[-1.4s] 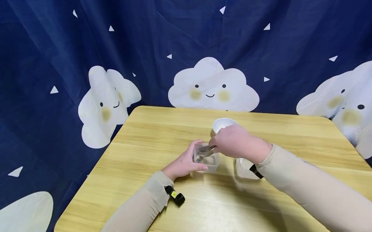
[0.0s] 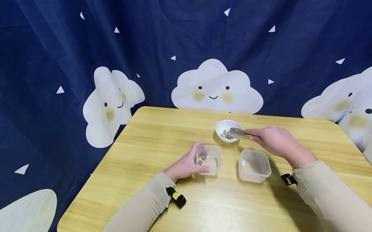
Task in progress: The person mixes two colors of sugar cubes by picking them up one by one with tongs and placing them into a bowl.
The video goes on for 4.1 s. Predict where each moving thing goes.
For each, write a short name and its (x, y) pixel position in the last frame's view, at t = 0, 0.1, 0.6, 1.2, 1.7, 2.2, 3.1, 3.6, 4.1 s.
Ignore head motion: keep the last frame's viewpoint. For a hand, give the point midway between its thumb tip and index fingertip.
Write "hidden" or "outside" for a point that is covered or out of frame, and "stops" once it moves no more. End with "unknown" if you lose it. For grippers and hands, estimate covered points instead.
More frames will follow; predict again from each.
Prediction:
metal tongs: (242, 133) (243, 133) (247, 132) (242, 133) (229, 143) (217, 154) (214, 157) (211, 159) (213, 151)
gray-brown sugar cube: (203, 158) (203, 158) (203, 158) (203, 158) (203, 158) (203, 158) (203, 158) (202, 159) (202, 150)
right hand: (248, 135) (249, 134) (252, 133) (249, 135) (238, 144) (225, 155) (219, 158) (216, 161) (221, 153)

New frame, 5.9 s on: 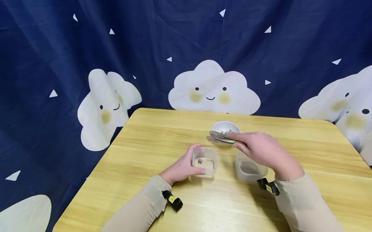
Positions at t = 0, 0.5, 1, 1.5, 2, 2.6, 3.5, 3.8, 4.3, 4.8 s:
metal tongs: (223, 138) (214, 157) (209, 162) (207, 156) (207, 157) (214, 147) (235, 130) (237, 128) (234, 126) (235, 124)
gray-brown sugar cube: (200, 161) (200, 161) (200, 161) (200, 161) (199, 159) (204, 148) (224, 130) (226, 129) (225, 127) (226, 130)
right hand: (230, 142) (219, 158) (211, 165) (212, 158) (211, 160) (222, 148) (241, 131) (243, 129) (239, 126) (240, 125)

